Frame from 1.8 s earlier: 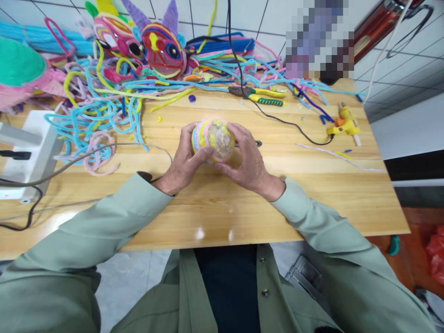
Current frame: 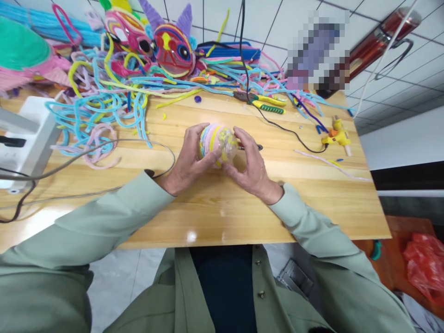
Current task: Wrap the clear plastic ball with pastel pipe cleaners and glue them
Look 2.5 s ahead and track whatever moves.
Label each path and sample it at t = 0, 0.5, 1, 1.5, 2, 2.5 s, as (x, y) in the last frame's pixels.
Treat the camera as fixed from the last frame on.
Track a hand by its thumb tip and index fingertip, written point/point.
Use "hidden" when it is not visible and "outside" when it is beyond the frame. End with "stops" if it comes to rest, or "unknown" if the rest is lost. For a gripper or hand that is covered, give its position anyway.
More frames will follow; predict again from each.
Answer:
right hand: (221, 169)/(232, 129) (223, 165)/(230, 130) (232, 164)/(240, 125) (222, 172)/(226, 142) (222, 172)/(221, 146) (222, 170)/(222, 148)

